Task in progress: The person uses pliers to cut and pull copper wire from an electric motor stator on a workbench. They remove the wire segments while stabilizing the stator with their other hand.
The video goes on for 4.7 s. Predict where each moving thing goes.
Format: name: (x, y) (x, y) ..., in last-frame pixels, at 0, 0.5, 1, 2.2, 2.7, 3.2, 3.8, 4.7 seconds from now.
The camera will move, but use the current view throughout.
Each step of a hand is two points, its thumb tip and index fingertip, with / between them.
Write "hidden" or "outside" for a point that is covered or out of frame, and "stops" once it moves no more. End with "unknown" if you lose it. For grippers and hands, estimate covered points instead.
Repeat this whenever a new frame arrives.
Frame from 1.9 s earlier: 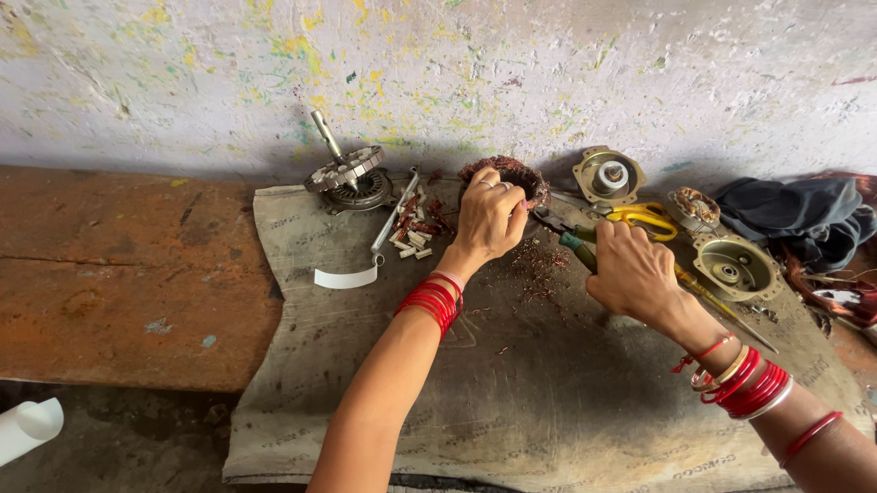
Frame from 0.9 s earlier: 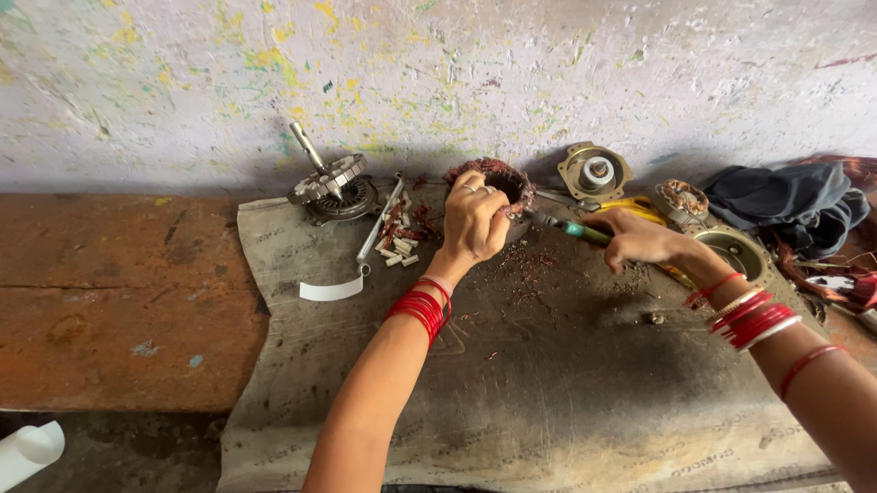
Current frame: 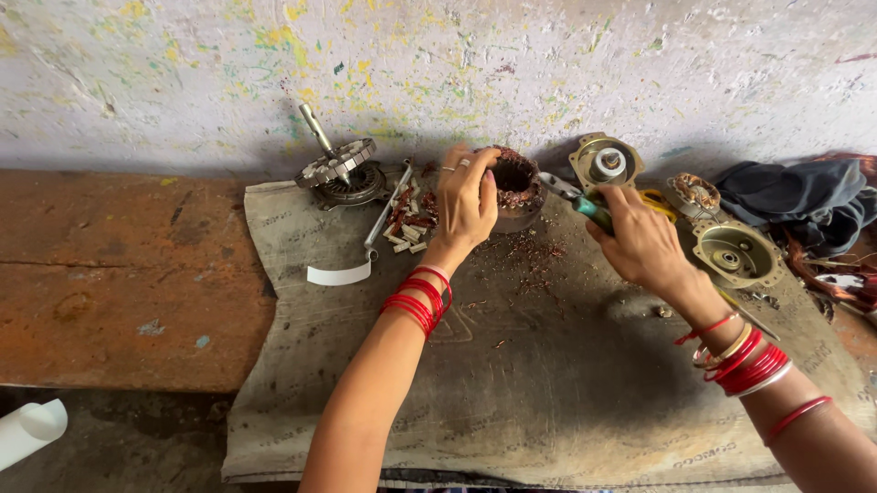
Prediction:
green-handled cutting pliers: (581, 203) (576, 188) (568, 181) (538, 214) (585, 191) (543, 236) (574, 194) (585, 190)
motor stator with copper windings: (506, 189) (509, 188) (509, 188) (509, 188) (509, 188) (509, 188) (509, 188) (524, 190)
left hand: (487, 170)/(497, 155) (457, 152)/(458, 145) (456, 143)/(456, 141) (453, 140)/(465, 140) (470, 135)/(458, 151) (473, 138)/(469, 136) (491, 144)/(466, 154) (512, 232)/(523, 186)
right hand: (588, 225)/(598, 189) (591, 212)/(594, 167) (567, 197)/(576, 156) (534, 228)/(552, 186) (591, 187)/(605, 158) (553, 239)/(548, 199) (565, 205)/(588, 167) (599, 204)/(597, 160)

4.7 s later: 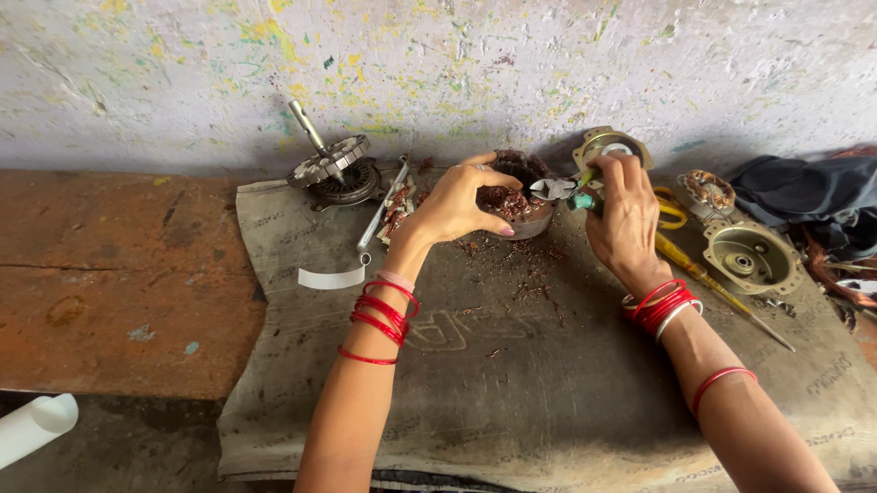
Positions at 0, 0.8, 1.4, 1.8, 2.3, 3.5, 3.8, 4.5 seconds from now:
green-handled cutting pliers: (582, 192) (571, 194) (582, 188) (583, 191) (572, 195) (569, 175) (569, 172) (580, 217)
left hand: (504, 236)/(517, 188) (481, 156)/(483, 143) (498, 173)/(483, 152) (495, 166)/(479, 148) (502, 169)/(489, 149) (513, 243)/(503, 176) (513, 240)/(502, 178) (507, 242)/(498, 185)
right hand: (598, 206)/(595, 160) (611, 196)/(605, 137) (624, 205)/(616, 125) (626, 205)/(610, 129) (610, 183)/(588, 138) (602, 176)/(586, 178) (604, 181)/(581, 182) (592, 232)/(600, 184)

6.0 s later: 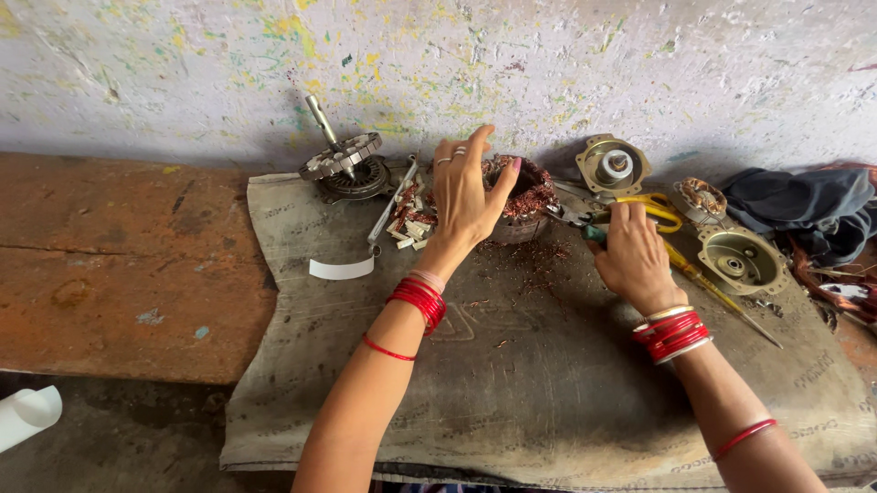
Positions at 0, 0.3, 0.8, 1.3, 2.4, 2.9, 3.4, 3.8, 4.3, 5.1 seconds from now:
green-handled cutting pliers: (595, 226) (593, 224) (599, 218) (597, 217) (583, 216) (590, 215) (594, 223) (594, 228) (590, 226) (603, 203)
left hand: (516, 163)/(490, 128) (503, 171)/(467, 145) (498, 177)/(478, 155) (493, 184)/(479, 160) (495, 185)/(479, 157) (496, 184)/(482, 155) (497, 185)/(486, 156) (497, 188)/(485, 156) stops
right hand: (593, 243)/(614, 210) (587, 245)/(614, 210) (590, 232)/(619, 182) (608, 248)/(616, 177) (590, 216)/(589, 198) (605, 250)/(592, 245) (603, 249)/(587, 255) (595, 261)/(599, 221) (604, 257)/(606, 202) (614, 214)/(628, 176)

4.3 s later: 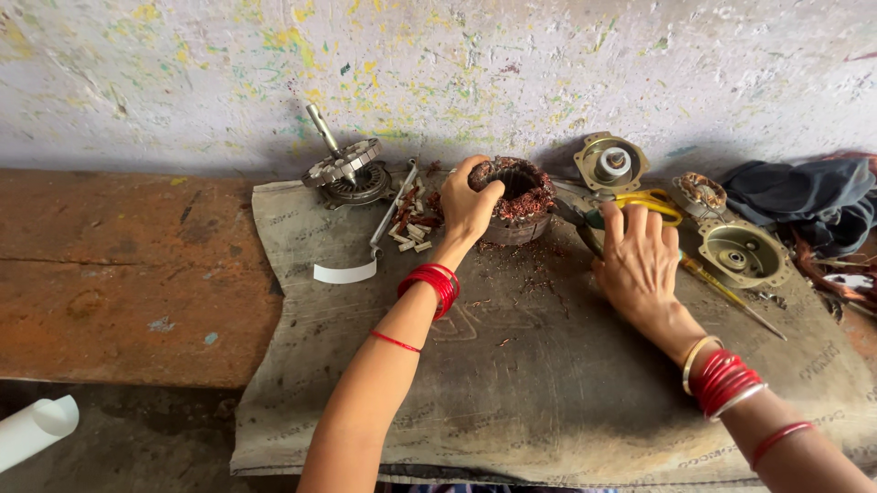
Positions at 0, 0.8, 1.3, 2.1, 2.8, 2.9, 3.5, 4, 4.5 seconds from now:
green-handled cutting pliers: (592, 226) (605, 203) (597, 217) (586, 250) (586, 235) (585, 234) (584, 225) (574, 247) (566, 249)
left hand: (497, 188)/(486, 161) (496, 187)/(481, 159) (501, 191)/(472, 159) (498, 187)/(471, 161) (497, 185)/(472, 164) (498, 184)/(472, 164) (495, 187)/(468, 163) (492, 184)/(466, 172) (499, 159)/(472, 150)
right hand: (607, 256)/(608, 201) (617, 213)/(629, 176) (615, 243)/(625, 223) (597, 277)/(585, 272) (612, 253)/(593, 200) (614, 246)/(591, 197) (605, 245)/(601, 205) (601, 293)/(569, 277) (580, 267)/(541, 268)

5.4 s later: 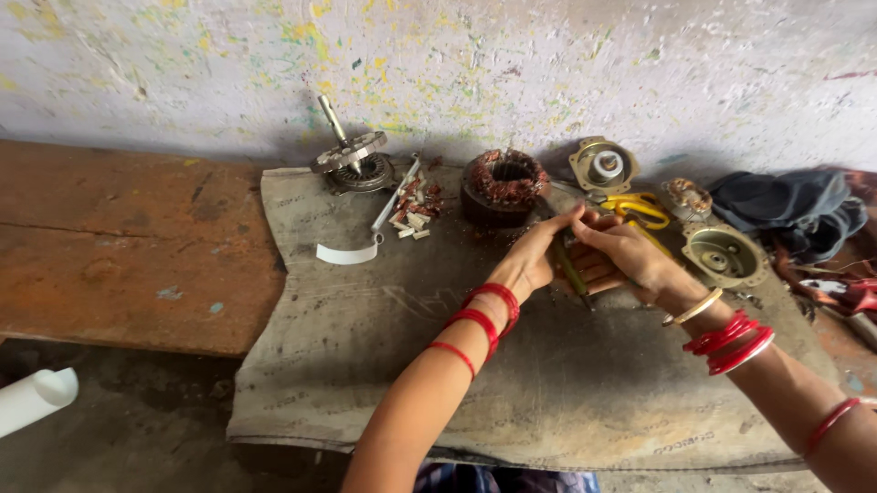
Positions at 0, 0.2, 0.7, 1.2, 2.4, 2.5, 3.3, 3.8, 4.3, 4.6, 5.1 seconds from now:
green-handled cutting pliers: (567, 238) (572, 232) (578, 234) (585, 235) (583, 213) (583, 207) (577, 188) (570, 189) (572, 193) (573, 209) (563, 232)
left hand: (577, 204)/(590, 216) (572, 199)/(581, 216) (577, 200)/(577, 211) (601, 219)/(600, 222) (511, 183)/(508, 157) (520, 218)/(510, 149) (516, 230)/(511, 178) stops
right hand: (580, 219)/(570, 246) (573, 270)/(617, 245) (591, 274)/(615, 236) (598, 278)/(606, 246) (614, 243)/(618, 213) (620, 233)/(622, 199) (595, 185)/(604, 173) (587, 197)/(597, 155) (592, 197)/(603, 171) (602, 216)/(607, 217) (565, 240)/(573, 259)

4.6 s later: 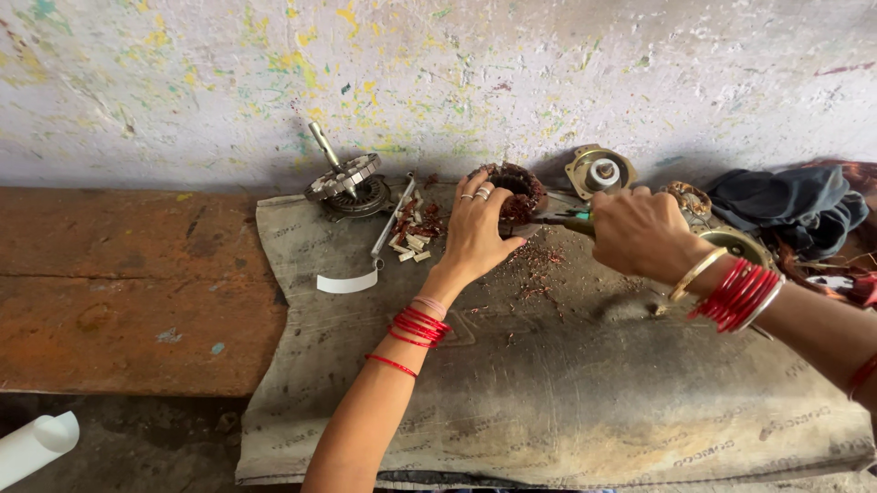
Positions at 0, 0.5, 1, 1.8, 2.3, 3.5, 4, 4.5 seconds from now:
green-handled cutting pliers: (581, 220) (573, 245) (580, 237) (621, 180) (598, 206) (596, 198) (588, 200) (581, 205)
left hand: (525, 239)/(508, 193) (527, 242)/(515, 196) (523, 238)/(515, 192) (520, 211)/(517, 189) (536, 213)/(523, 191) (506, 196)/(504, 184) (533, 231)/(523, 182) (530, 237)/(523, 183)
right hand: (613, 227)/(617, 227) (576, 253)/(584, 272) (595, 260)/(601, 242) (607, 193)/(601, 179) (584, 212)/(598, 176) (612, 214)/(608, 157) (609, 221)/(598, 163) (603, 230)/(592, 181)

